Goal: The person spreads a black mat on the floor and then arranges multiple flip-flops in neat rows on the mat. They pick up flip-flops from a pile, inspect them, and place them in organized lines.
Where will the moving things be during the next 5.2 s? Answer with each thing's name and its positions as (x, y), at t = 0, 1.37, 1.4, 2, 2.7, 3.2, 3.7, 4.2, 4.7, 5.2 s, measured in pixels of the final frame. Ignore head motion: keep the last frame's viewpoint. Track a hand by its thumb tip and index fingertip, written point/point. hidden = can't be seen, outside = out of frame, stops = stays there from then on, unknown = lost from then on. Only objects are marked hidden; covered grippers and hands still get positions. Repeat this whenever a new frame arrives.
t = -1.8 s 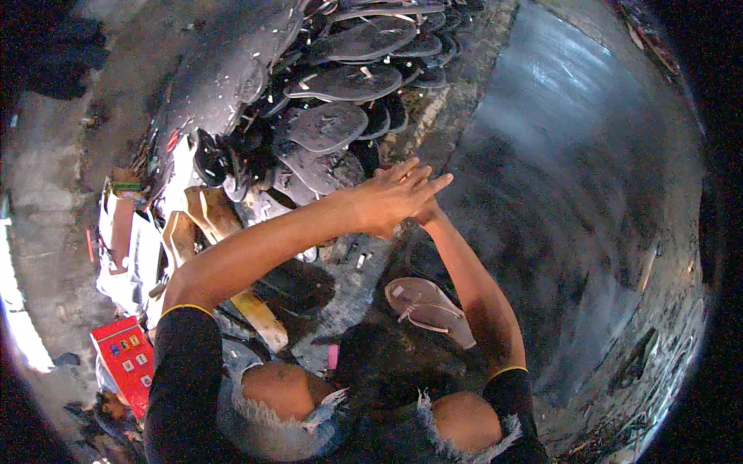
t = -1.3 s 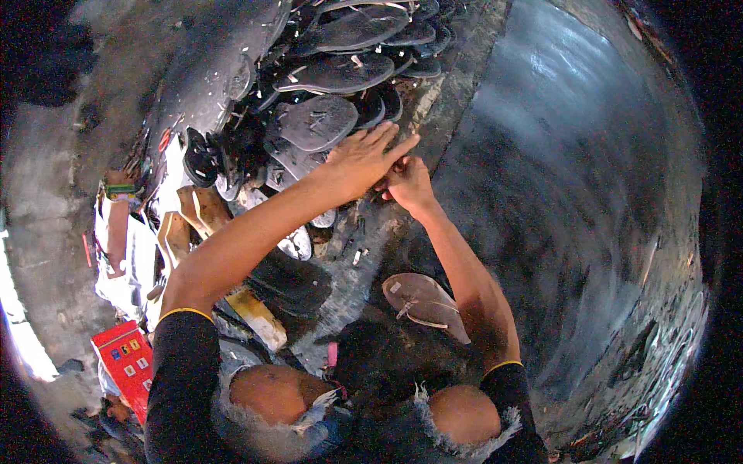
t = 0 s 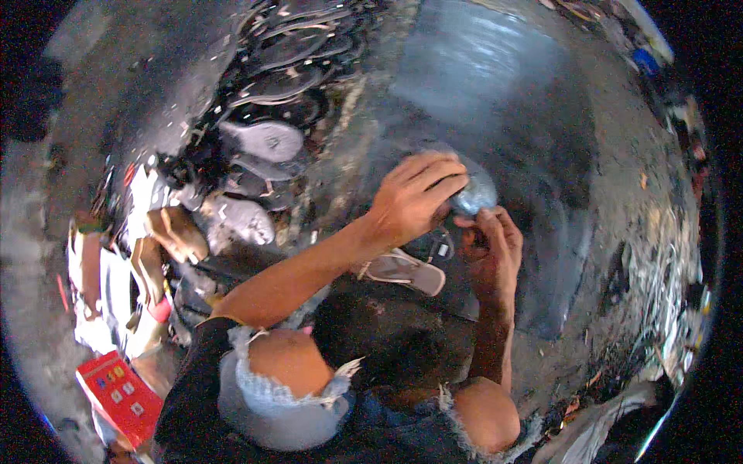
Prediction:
black flip-flop: (467, 191) (417, 201) (416, 201) (418, 194) (418, 194) (418, 194) (418, 194) (418, 194) (418, 194) hidden
black flip-flop: (265, 140) (265, 140) (265, 140) (280, 115) (431, 144) (424, 165) (429, 161) stops
left hand: (443, 194)/(459, 177) (369, 194)/(364, 184) (367, 193)/(365, 183) (274, 125)/(270, 107) (403, 140)/(397, 128) (388, 155)/(374, 142) (408, 181)/(415, 158) (328, 61)/(327, 68) (348, 19)/(354, 11) (388, 121)/(390, 99)
right hand: (482, 208)/(473, 211) (447, 220)/(466, 200) (449, 217)/(473, 197) (515, 233)/(527, 224) (488, 156)/(482, 149) (461, 184)/(472, 172) (453, 200)/(467, 166) (528, 217)/(540, 194) (461, 139)/(458, 133) (322, 149)/(318, 143)

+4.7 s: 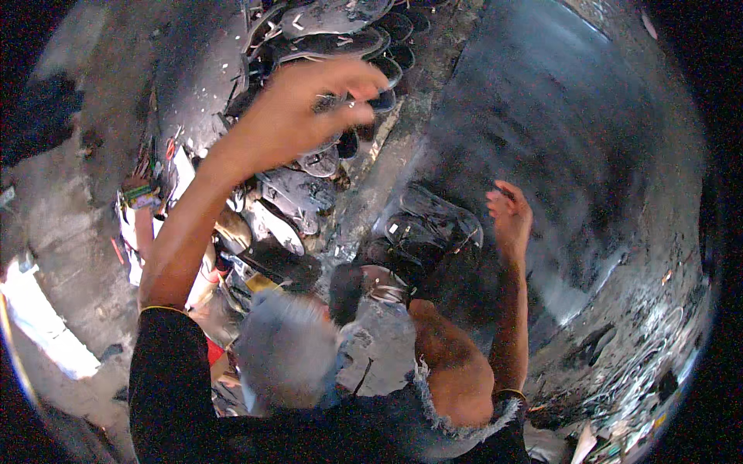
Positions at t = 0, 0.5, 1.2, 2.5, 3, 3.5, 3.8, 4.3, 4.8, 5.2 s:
pink flip-flop: hidden hidden hidden (463, 143) (522, 136) (496, 103) (476, 98) (475, 171) (462, 183) (458, 182)
left hand: (354, 115)/(365, 91) (415, 165)/(423, 137) (386, 149)/(395, 117) (412, 169)/(408, 135) (493, 146)/(528, 125) (474, 95)/(485, 60) (479, 80)/(472, 56) (434, 151)/(430, 129) (415, 160)/(415, 149) (401, 157)/(403, 144)
right hand: (489, 194)/(490, 182) (350, 165)/(348, 154) (362, 158)/(362, 159) (496, 151)/(496, 147) (533, 151)/(532, 157) (539, 133)/(527, 130) (505, 159)/(509, 136) (505, 207)/(511, 189) (491, 205)/(497, 190) (488, 203)/(496, 189)

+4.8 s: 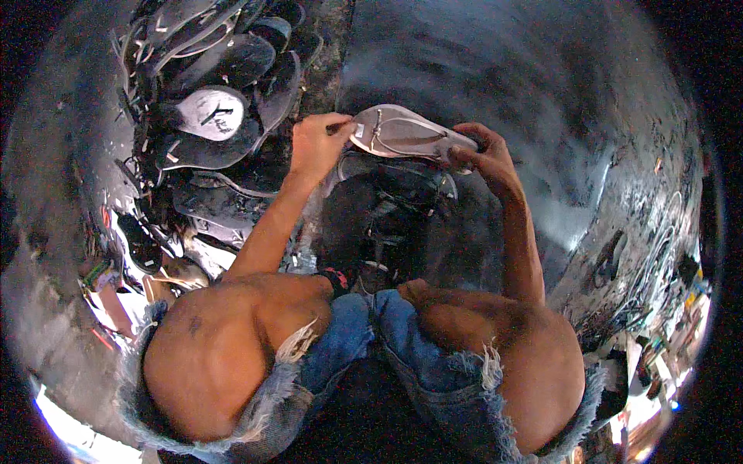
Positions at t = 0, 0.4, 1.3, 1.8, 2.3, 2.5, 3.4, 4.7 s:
black flip-flop: (209, 113) (209, 113) (209, 113) (209, 113) (209, 113) (209, 113) (138, 116) (431, 50)
left hand: (348, 127)/(345, 115) (333, 130)/(331, 115) (328, 161)/(329, 155) (329, 161)/(324, 151) (381, 155)/(399, 102) (386, 161)/(400, 108) (155, 121)/(131, 112) (372, 33)/(368, 14)
right hand: (454, 149)/(456, 132) (451, 148)/(454, 130) (457, 151)/(460, 133) (457, 149)/(458, 130) (456, 149)/(461, 133) (458, 155)/(466, 135) (489, 110)/(514, 91) (520, 74)/(504, 64)

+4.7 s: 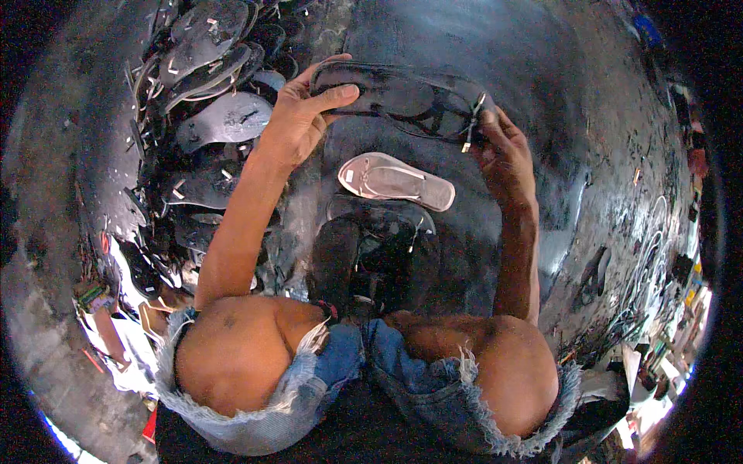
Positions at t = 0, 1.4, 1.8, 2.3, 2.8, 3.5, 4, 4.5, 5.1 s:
black flip-flop: (401, 101) (402, 141) stops
black flip-flop: (226, 121) (246, 109) (169, 154) (424, 43) (410, 94) (416, 109) (403, 102) stops
pink flip-flop with dark sole: (203, 187) (203, 187) (203, 187) (203, 187) (203, 187) (203, 187) (203, 187) (219, 190) (365, 190)
left hand: (350, 89)/(347, 70) (271, 107)/(222, 103) (170, 159)/(157, 143) (364, 23)/(357, 6) (359, 89)/(349, 73) (382, 126)/(386, 84) (309, 142)/(301, 87) (190, 203)/(194, 158) (323, 203)/(337, 175)
right hand: (484, 113)/(471, 105) (481, 146)/(510, 135) (481, 154)/(508, 141) (485, 84)/(477, 74) (448, 104)/(452, 96) (441, 125)/(455, 104) (450, 113)/(457, 89) (316, 145)/(276, 140) (549, 155)/(542, 141)

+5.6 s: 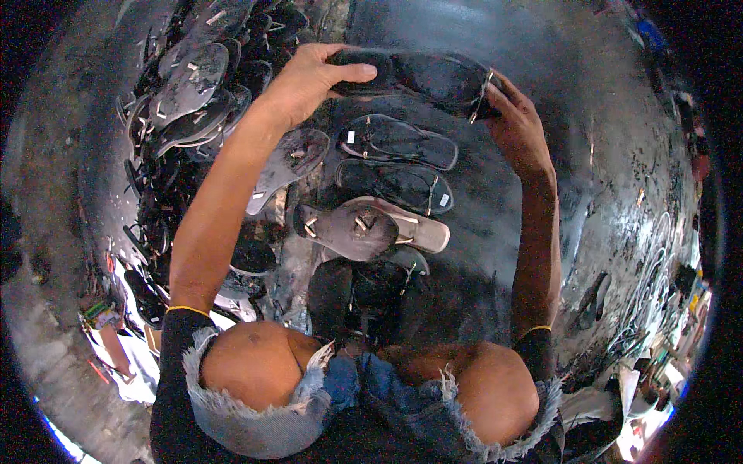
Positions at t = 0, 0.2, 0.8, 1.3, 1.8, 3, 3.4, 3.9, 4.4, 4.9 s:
black flip-flop: (412, 81) (403, 100) (403, 109) stops
pink flip-flop with dark sole: (288, 166) (288, 166) (288, 166) (288, 166) (296, 158) (305, 175) (370, 95) (430, 21) (412, 74) (406, 73)
left hand: (380, 72)/(380, 65) (363, 85)/(351, 76) (362, 99)/(346, 90) (402, 244)/(403, 194) (296, 183)/(290, 153) (290, 183)/(296, 143) (303, 53)/(315, 26) (359, 6)/outside (361, 71)/(353, 64) (349, 85)/(352, 63)
right hand: (490, 88)/(481, 74) (460, 104)/(457, 91) (446, 118)/(450, 96) (511, 164)/(532, 152) (503, 191)/(520, 178) (467, 194)/(479, 168) (395, 201)/(396, 149) (498, 67)/(489, 61) (450, 81)/(456, 68) (463, 90)/(478, 64)

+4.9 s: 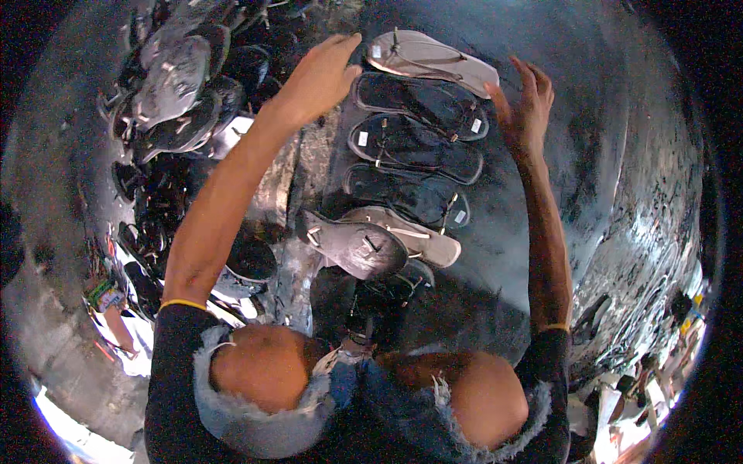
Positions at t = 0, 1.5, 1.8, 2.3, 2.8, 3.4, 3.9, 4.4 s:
pink flip-flop with dark sole: (354, 244) (438, 29) (437, 31) (454, 24) stops
pink flip-flop: hidden hidden hidden hidden (169, 150) (140, 168) outside hidden
dark-soled flip-flop: hidden hidden hidden hidden (143, 121) outside (579, 123) (576, 136)
left hand: (359, 78)/(363, 51) (388, 15)/(371, 8) (394, 21)/(376, 16) (270, 12)/(280, 8) (181, 183)/(162, 164) (143, 184)/(118, 166) outside unknown
right hand: (490, 94)/(512, 67) (484, 46)/(493, 35) (488, 50)/(498, 39) (546, 109)/(565, 102) (471, 104)/(475, 81) outside (592, 168)/(600, 170) outside

